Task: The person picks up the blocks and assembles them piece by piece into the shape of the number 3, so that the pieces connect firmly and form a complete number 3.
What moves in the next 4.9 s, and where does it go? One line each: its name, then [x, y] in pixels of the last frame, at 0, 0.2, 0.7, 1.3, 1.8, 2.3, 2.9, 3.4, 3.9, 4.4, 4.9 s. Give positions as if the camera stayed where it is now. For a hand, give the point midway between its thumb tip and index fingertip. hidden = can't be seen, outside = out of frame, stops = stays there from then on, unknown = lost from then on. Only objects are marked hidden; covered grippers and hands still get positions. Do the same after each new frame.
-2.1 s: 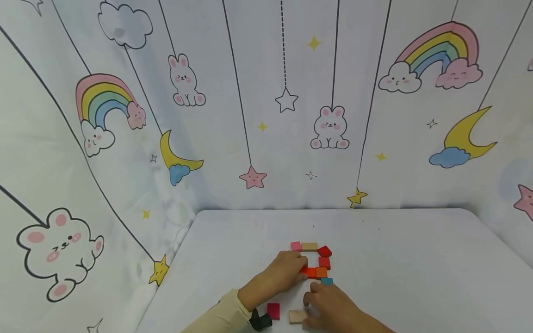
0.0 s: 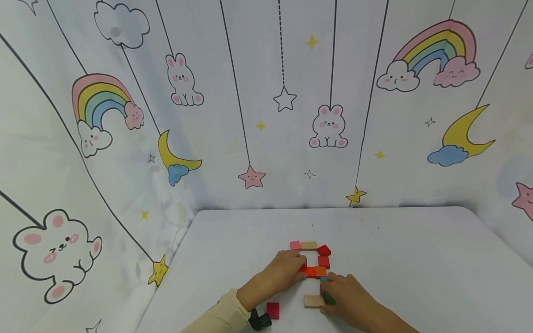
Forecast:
magenta cube block: [273, 311] [273, 311] [273, 311] [273, 311] [273, 311] [273, 311] [273, 311] [273, 311] [278, 309] [293, 300] [296, 299]
right hand: [324, 309] [325, 309] [325, 310] [325, 311] [325, 311] [305, 312] [284, 321] [282, 321] [287, 319] [301, 310] [304, 309]

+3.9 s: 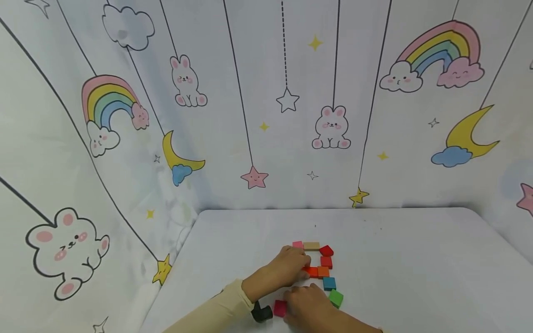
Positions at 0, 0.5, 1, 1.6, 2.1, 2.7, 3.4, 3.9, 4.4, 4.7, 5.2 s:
magenta cube block: [281, 308] [296, 300] stops
right hand: [289, 318] [304, 309] [306, 309] [307, 309] [308, 311] [309, 311] [311, 308] [308, 308] [307, 309] [310, 308] [315, 309]

